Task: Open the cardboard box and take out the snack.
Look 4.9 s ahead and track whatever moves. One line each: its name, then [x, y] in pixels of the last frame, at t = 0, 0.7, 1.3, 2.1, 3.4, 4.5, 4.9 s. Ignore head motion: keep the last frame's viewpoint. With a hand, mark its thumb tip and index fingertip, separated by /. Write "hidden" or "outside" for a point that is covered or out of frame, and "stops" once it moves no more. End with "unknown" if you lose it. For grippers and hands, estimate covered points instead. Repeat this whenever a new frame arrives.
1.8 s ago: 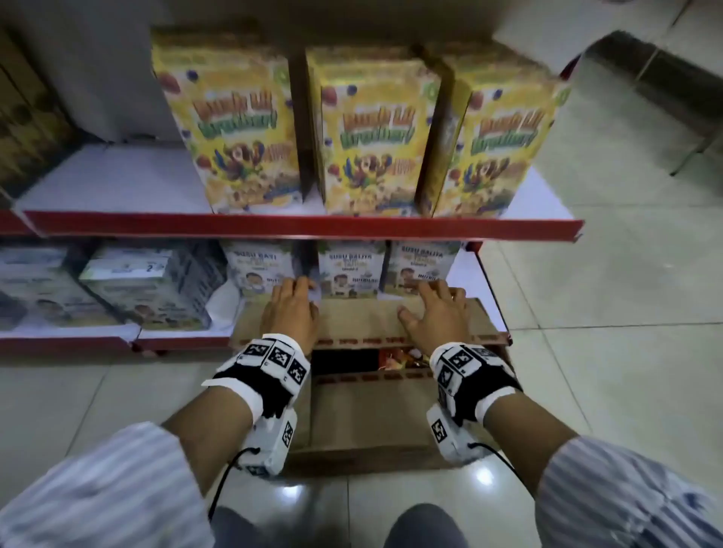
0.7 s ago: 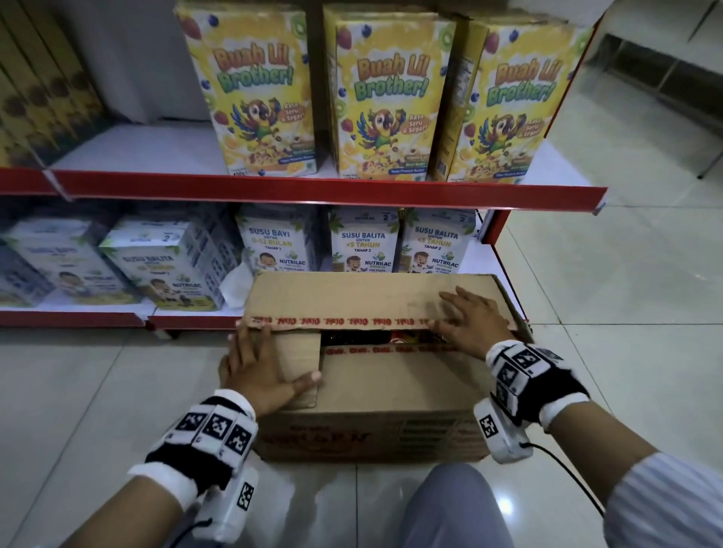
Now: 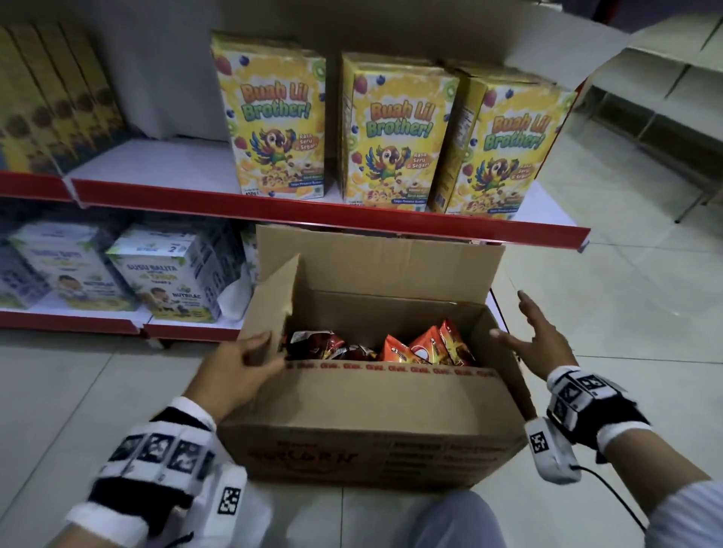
brown cardboard box: [378, 373] [379, 364] [380, 361] [372, 373] [365, 429] [361, 413] [361, 413]
red Qtela chip bag: [400, 351] [400, 351] [400, 351] [400, 351] [400, 351] [394, 369] [366, 328]
left hand: [283, 357]/[270, 328] [238, 368]/[236, 337] [243, 384]/[232, 351] [230, 387]/[229, 350] [248, 485]/[262, 419] [280, 430]/[277, 431] [324, 359]/[307, 320]
right hand: [492, 331]/[522, 292] [471, 310]/[488, 280] [472, 296]/[486, 278] [476, 306]/[476, 303] [508, 437]/[517, 379] [409, 408]/[408, 395] [396, 312]/[396, 312]

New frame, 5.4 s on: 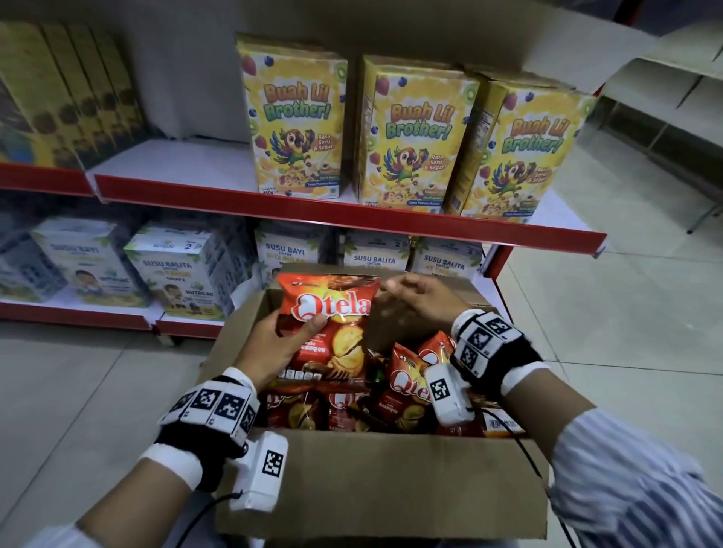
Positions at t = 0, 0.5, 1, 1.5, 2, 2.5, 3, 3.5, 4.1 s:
red Qtela chip bag: [325, 328] [271, 328] [290, 295] [291, 290] [277, 269] [250, 298] [236, 287] [252, 249] [268, 235]
red Qtela chip bag: [404, 388] [403, 384] [351, 304] [346, 315] [341, 278] [322, 300] [308, 296] [319, 261] [332, 252]
red Qtela chip bag: [437, 350] [437, 350] [437, 350] [437, 350] [437, 350] [429, 368] [423, 342] [437, 265] [466, 262]
left hand: [328, 316]/[319, 308] [266, 309]/[263, 303] [275, 270]/[280, 267] [330, 324]/[292, 260] [330, 298]/[296, 251] [309, 317]/[273, 282] [293, 313]/[260, 268] [309, 274]/[266, 235] [323, 261]/[273, 225]
right hand: [384, 287]/[380, 288] [393, 366]/[404, 359] [347, 248]/[344, 250] [322, 258]/[337, 249] [359, 280]/[393, 211] [428, 339]/[440, 319] [419, 337]/[427, 310] [441, 285]/[444, 243] [481, 273]/[481, 252]

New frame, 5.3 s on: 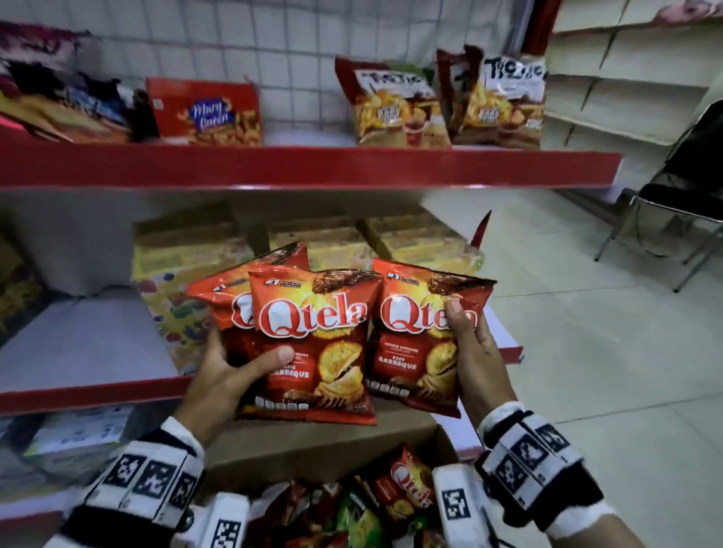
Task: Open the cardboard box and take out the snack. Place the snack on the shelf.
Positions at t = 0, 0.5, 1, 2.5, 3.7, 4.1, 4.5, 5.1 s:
red Qtela chip bag: [226, 316] outside hidden outside outside outside outside outside
red Qtela chip bag: [313, 345] hidden hidden outside outside outside outside outside
red Qtela chip bag: [424, 337] outside hidden outside hidden outside stops
right hand: [448, 309]/[441, 291] outside unknown

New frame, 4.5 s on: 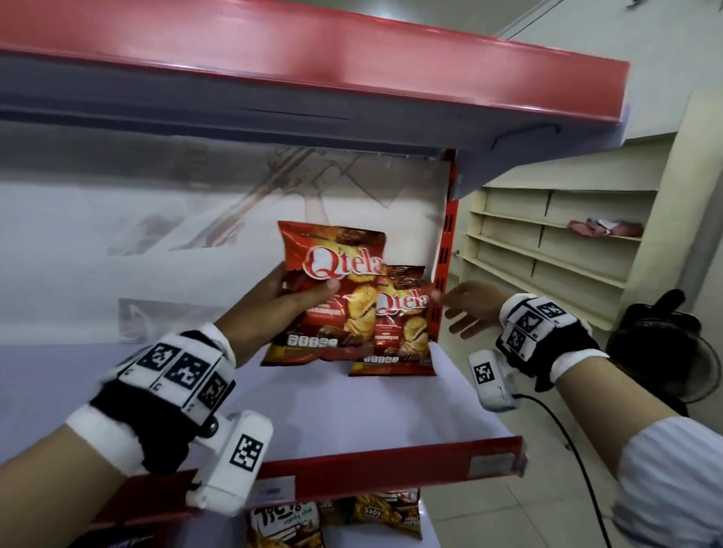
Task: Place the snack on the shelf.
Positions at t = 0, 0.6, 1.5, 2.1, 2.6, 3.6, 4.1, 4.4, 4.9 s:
red Qtela chip bag: [328, 294] [421, 341] [414, 352] [370, 393] hidden hidden hidden hidden hidden
left hand: [343, 283]/[336, 261] [415, 343]/[407, 325] [350, 308]/[342, 319] outside outside outside outside outside outside
right hand: [428, 292]/[438, 310] [438, 337]/[446, 323] [446, 307]/[450, 302] outside outside outside outside outside outside

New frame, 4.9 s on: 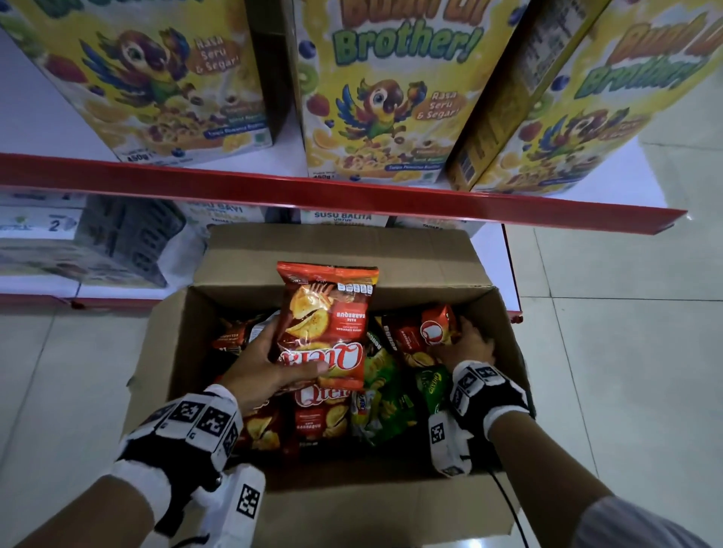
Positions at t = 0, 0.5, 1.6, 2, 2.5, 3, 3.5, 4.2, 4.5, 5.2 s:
red Qtela chip bag: [324, 324] [314, 327] [245, 358] [220, 321] [51, 341] [56, 358] outside hidden hidden hidden
red Qtela chip bag: [420, 336] [435, 332] [325, 365] [283, 343] [98, 366] [88, 377] outside hidden hidden hidden
red Qtela chip bag: [239, 336] [239, 336] [239, 336] [239, 336] [239, 336] [251, 336] [208, 293] hidden hidden hidden
left hand: [328, 364]/[299, 311] [293, 363]/[272, 319] [221, 324]/[220, 297] [144, 356]/[214, 292] [79, 378]/[38, 328] [52, 396]/[74, 338] outside unknown
right hand: [429, 344]/[457, 319] [450, 345]/[466, 314] [349, 316]/[353, 304] [306, 299]/[316, 301] [288, 323]/[283, 337] [254, 360]/[261, 321] [221, 278]/[258, 279] unknown

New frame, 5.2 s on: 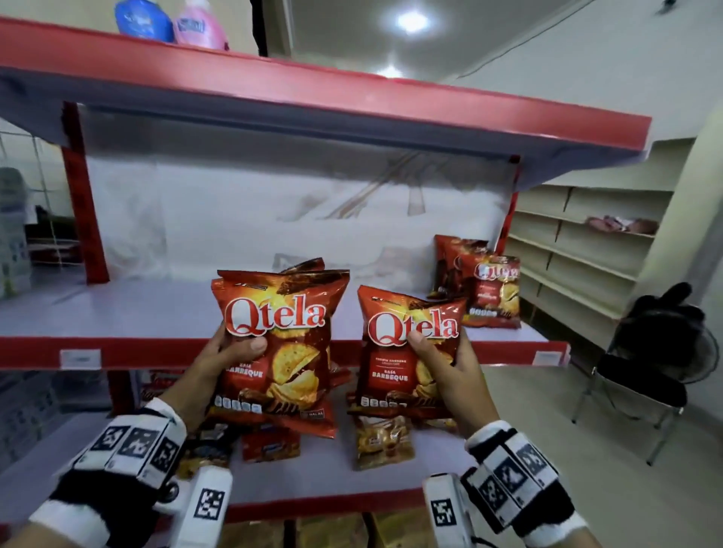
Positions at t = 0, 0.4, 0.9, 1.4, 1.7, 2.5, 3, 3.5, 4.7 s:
red Qtela chip bag: [221, 299] [271, 266] [330, 252] [367, 231] [393, 246] [391, 247] [391, 247] [391, 247] hidden
red Qtela chip bag: [277, 345] [367, 294] [425, 272] [421, 250] [417, 282] [418, 282] [418, 282] [418, 282] hidden
red Qtela chip bag: [407, 353] [512, 282] [496, 304] [500, 306] [501, 310] [499, 306] [501, 300] [501, 300] hidden
left hand: [259, 355]/[268, 323] [367, 296]/[341, 264] [432, 270]/[395, 246] [429, 243]/[392, 231] [435, 269]/[385, 248] [414, 245]/[399, 236] [426, 314]/[426, 312] [338, 464]/[343, 459] outside
right hand: [409, 344]/[420, 318] [527, 266]/[539, 253] [509, 284]/[526, 279] [502, 281]/[530, 266] [498, 283]/[530, 269] [534, 274]/[540, 264] [482, 320]/[482, 311] [407, 462]/[408, 447] outside

